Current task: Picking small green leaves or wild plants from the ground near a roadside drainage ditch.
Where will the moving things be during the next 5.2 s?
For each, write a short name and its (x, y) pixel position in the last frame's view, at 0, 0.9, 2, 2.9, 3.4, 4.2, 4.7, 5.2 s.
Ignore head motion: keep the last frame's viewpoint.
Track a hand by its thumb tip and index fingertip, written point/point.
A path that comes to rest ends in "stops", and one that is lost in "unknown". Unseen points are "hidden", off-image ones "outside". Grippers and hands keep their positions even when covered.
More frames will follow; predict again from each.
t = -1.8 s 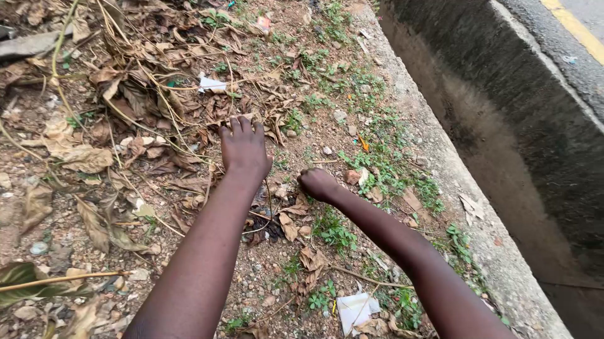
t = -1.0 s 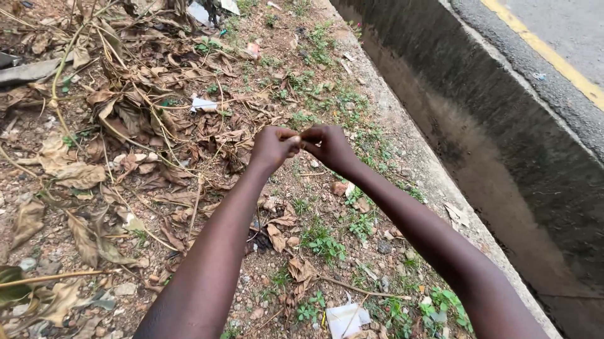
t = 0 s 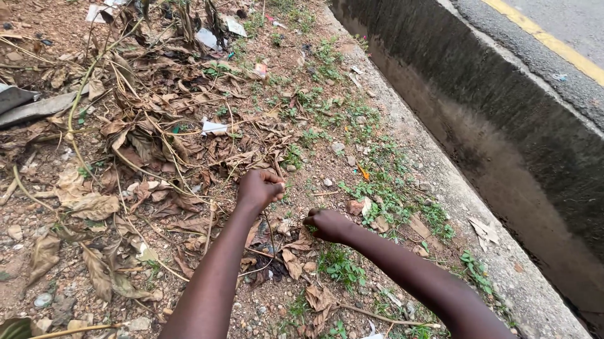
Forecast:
bunch of small green weeds: hidden hidden (302, 177) (289, 172) (283, 181) (303, 168) (307, 183) hidden
left hand: (281, 186)/(282, 185) (299, 183)/(299, 182) (316, 190)/(314, 176) (284, 181)/(286, 179) (281, 187)/(283, 185) (303, 171)/(302, 175) (321, 198)/(315, 186) (317, 199)/(314, 198)
right hand: (312, 236)/(304, 225) (323, 195)/(321, 191) (312, 178)/(310, 174) (325, 237)/(328, 228) (321, 216)/(328, 218) (315, 182)/(308, 187) (317, 190)/(317, 196) (329, 208)/(323, 204)

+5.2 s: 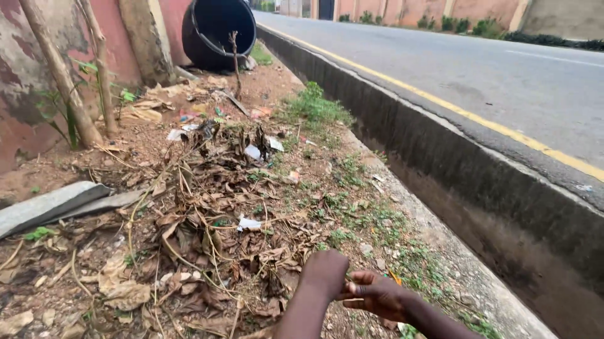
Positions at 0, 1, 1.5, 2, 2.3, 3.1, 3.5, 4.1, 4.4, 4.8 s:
bunch of small green weeds: hidden hidden hidden (310, 268) (313, 267) (317, 296) (310, 287) (313, 289) (322, 275) (328, 281)
leafy green weed clump: outside outside outside outside outside outside outside (359, 299) (360, 274) (355, 270)
left hand: (338, 277)/(335, 276) (291, 264)/(289, 264) (298, 274)/(290, 272) (319, 272)/(312, 274) (322, 268)/(320, 277) (319, 307)/(312, 303) (313, 297)/(303, 297) (314, 299)/(304, 296) (326, 281)/(322, 284) (326, 259)/(338, 269)
right hand: (350, 286)/(344, 283) (341, 336)/(346, 338) (345, 318)/(351, 325) (328, 280)/(337, 282) (324, 278)/(326, 279) (353, 322)/(343, 299) outside (354, 304)/(351, 302) (345, 282)/(342, 278) (337, 278)/(334, 274)

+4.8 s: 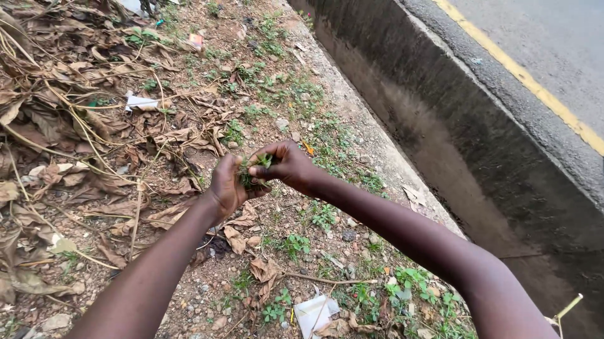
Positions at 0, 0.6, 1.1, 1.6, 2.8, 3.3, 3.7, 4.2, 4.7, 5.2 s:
bunch of small green weeds: (245, 175) (241, 180) (241, 189) (219, 176) (240, 210) (236, 212) (241, 212) (259, 231) (258, 217) (257, 217)
left hand: (241, 153)/(257, 162) (253, 187)/(249, 176) (245, 178)/(242, 195) (226, 175)/(214, 195) (243, 198)/(225, 216) (238, 203)/(223, 219) (241, 203)/(233, 221) (256, 200)/(270, 211) (247, 192)/(262, 214) (249, 187)/(259, 207)
right hand: (253, 172)/(250, 167) (245, 192)/(235, 173) (248, 205)/(263, 180) (290, 260)/(288, 233) (303, 238)/(301, 237) (291, 249)/(298, 253) (280, 234)/(283, 230) (264, 228)/(262, 220) (268, 221)/(256, 217) (255, 232)/(259, 200)

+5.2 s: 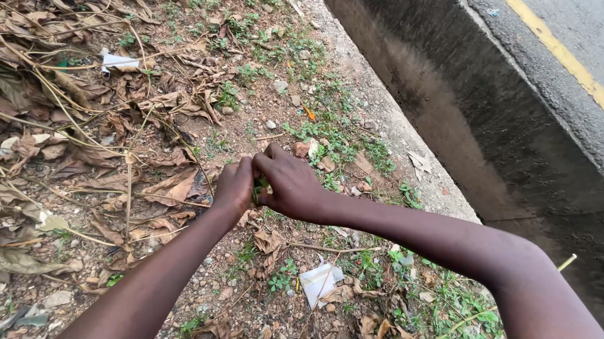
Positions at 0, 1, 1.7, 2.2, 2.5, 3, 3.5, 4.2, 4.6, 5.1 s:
bunch of small green weeds: (259, 187) hidden (254, 202) hidden hidden hidden (217, 228) hidden hidden (204, 210)
left hand: (248, 156)/(260, 177) (227, 195)/(213, 206) (256, 168)/(261, 189) (216, 176)/(203, 199) (219, 179)/(204, 202) (218, 191)/(203, 211) (227, 199)/(231, 219) (193, 193)/(174, 202) (196, 194)/(177, 199) (209, 190)/(204, 210)
right hand: (257, 204)/(260, 169) (274, 216)/(278, 216) (253, 193)/(258, 172) (240, 264)/(252, 239) (262, 253)/(262, 243) (233, 271)/(246, 265) (225, 220)/(245, 219) (242, 273)/(233, 252) (240, 261)/(239, 261) (212, 216)/(213, 215)

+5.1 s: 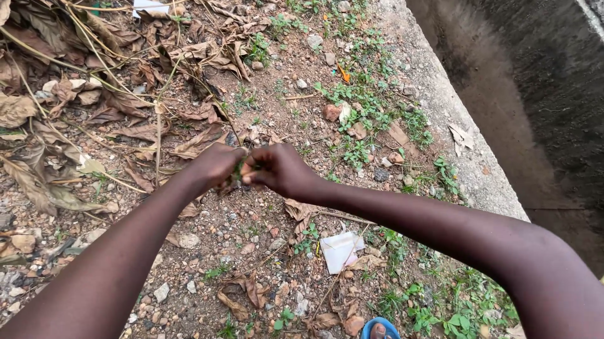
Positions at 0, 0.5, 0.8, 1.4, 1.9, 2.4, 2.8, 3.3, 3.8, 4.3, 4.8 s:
left hand: (242, 153)/(237, 173) (252, 140)/(257, 161) (247, 146)/(231, 157) (191, 167)/(182, 174) (191, 169)/(183, 172) (193, 168)/(186, 170) (272, 145)/(254, 171) (312, 107)/(309, 134) (272, 112)/(252, 137) (281, 128)/(265, 147) (259, 118)/(246, 144)
right hand: (246, 179)/(246, 177) (238, 163)/(241, 132) (260, 194)/(264, 145) (321, 157)/(322, 140) (325, 153)/(339, 155) (340, 138)/(344, 146) (322, 155)/(327, 158) (302, 138)/(324, 126) (326, 187)/(326, 180) (333, 152)/(331, 151) (324, 182)/(329, 182)

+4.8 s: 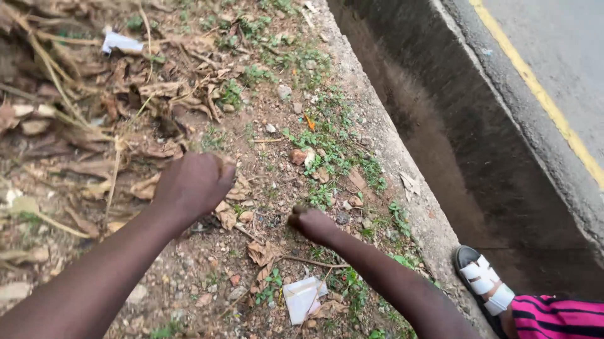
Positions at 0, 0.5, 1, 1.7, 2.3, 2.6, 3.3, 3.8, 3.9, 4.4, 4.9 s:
bunch of small green weeds: hidden hidden hidden hidden (246, 198) (252, 193) (321, 174) (258, 247) (257, 251) (273, 249) (281, 250)
left hand: (227, 166)/(212, 191) (224, 172)/(209, 197) (220, 178)/(206, 205) (249, 161)/(258, 187) (248, 163)/(257, 183) (263, 159)/(265, 182) (312, 162)/(311, 176) (248, 240)/(258, 255) (252, 241)/(256, 259) (266, 238)/(272, 253) (279, 240)/(288, 252)
right hand: (291, 224)/(295, 225) (287, 231)/(292, 226) (292, 237)/(304, 241) (246, 209)/(258, 202) (267, 192)/(261, 196) (266, 181)/(265, 182) (310, 184)/(326, 185) (305, 209)/(310, 198) (306, 206)/(307, 210) (337, 205)/(336, 213) (289, 284)/(286, 271)

